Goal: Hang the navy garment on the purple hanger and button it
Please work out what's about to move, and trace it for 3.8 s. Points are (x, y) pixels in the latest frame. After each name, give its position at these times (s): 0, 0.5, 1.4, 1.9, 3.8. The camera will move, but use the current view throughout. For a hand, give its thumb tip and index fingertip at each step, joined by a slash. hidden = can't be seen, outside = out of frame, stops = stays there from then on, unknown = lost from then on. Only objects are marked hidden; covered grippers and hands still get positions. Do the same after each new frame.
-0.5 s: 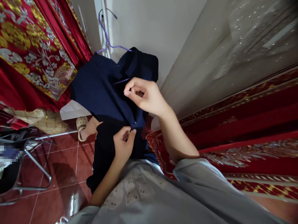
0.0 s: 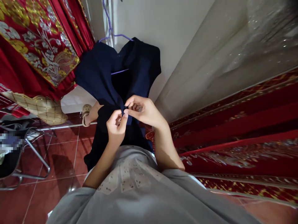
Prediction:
navy garment: (117, 98) (117, 99) (119, 99) (118, 98) (116, 113)
left hand: (127, 114)/(126, 117) (127, 118)/(124, 123) (116, 36)/(115, 51) (113, 33)/(113, 48) (112, 67)/(113, 69)
right hand: (123, 112)/(126, 108) (126, 99)/(125, 102) (117, 52)/(121, 54) (113, 42)/(120, 54) (106, 92)/(103, 85)

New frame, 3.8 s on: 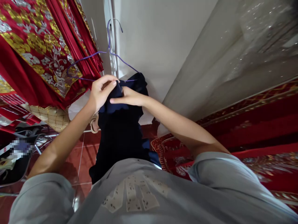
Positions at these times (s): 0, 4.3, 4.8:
navy garment: (120, 121) (114, 107) (120, 102)
left hand: (116, 81)/(117, 82) (103, 112)/(90, 107) (125, 116)/(124, 109)
right hand: (110, 103)/(108, 96) (123, 111)/(126, 115) (121, 111)/(126, 114)

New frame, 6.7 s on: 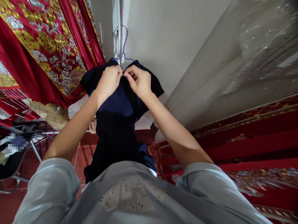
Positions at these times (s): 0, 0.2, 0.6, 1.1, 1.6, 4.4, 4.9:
navy garment: (119, 111) (117, 111) (118, 112) (118, 125) (121, 125) (116, 105) (120, 101)
purple hanger: (123, 59) (123, 59) (123, 59) (123, 59) (123, 59) (123, 59) (130, 43)
left hand: (122, 73)/(123, 76) (119, 63)/(119, 66) (89, 77)/(86, 80) (108, 89)/(111, 90) (118, 104)/(115, 110) (101, 90)/(101, 84) (102, 84)/(95, 70)
right hand: (123, 74)/(124, 76) (123, 86)/(121, 86) (121, 95)/(119, 95) (115, 109)/(112, 97) (128, 95)/(126, 94) (138, 74)/(137, 79) (150, 64)/(151, 70)

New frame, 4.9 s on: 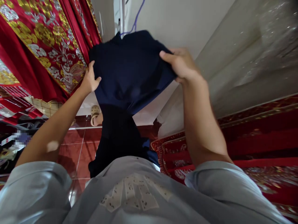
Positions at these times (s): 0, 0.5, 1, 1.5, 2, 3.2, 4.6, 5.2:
navy garment: (122, 96) (117, 121) (108, 110) (114, 114) (117, 111) (121, 96) (122, 101) (119, 103)
purple hanger: (134, 30) (107, 58) (76, 65) (84, 66) (94, 60) (120, 50) stops
left hand: (103, 78)/(95, 64) (112, 70)/(112, 70) (84, 74)/(86, 78) (90, 73)/(92, 76) (99, 64)/(92, 71) (113, 93)/(113, 87) (128, 114)/(126, 111) (130, 114)/(130, 112)
right hand: (155, 54)/(156, 62) (110, 106)/(119, 109) (125, 85)/(123, 75) unknown

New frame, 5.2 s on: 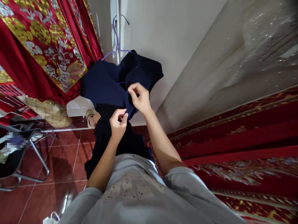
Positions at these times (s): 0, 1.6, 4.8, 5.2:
navy garment: (116, 103) (119, 105) (118, 115) (117, 114)
purple hanger: (118, 51) (118, 51) (118, 51) (123, 47)
left hand: (127, 113)/(127, 111) (124, 61)/(123, 64) (97, 94)/(92, 97) (107, 69)/(108, 64)
right hand: (130, 88)/(129, 91) (124, 57)/(126, 61) (139, 75)/(145, 77) (136, 80)/(136, 81)

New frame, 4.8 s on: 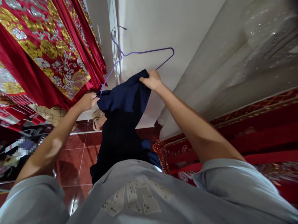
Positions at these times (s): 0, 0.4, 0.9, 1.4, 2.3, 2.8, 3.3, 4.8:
navy garment: (121, 118) (120, 117) (126, 102) (123, 104) (118, 121) (111, 123) (121, 102) (120, 104)
purple hanger: (123, 58) (121, 57) (119, 56) (114, 56) (96, 75) (106, 84) (140, 49) (122, 58)
left hand: (99, 99)/(96, 103) (108, 75)/(109, 71) (93, 61)/(95, 73) (97, 65)/(94, 73) (100, 77)/(99, 82) (123, 82)/(119, 86) (80, 55)/(82, 57) (127, 115)/(125, 115)
right hand: (140, 79)/(146, 81) (137, 84)/(137, 85) (153, 57)/(153, 64) (154, 62)/(147, 71) (130, 85)/(126, 81) (121, 101)/(122, 84) (149, 79)/(156, 65) (127, 110)/(125, 111)

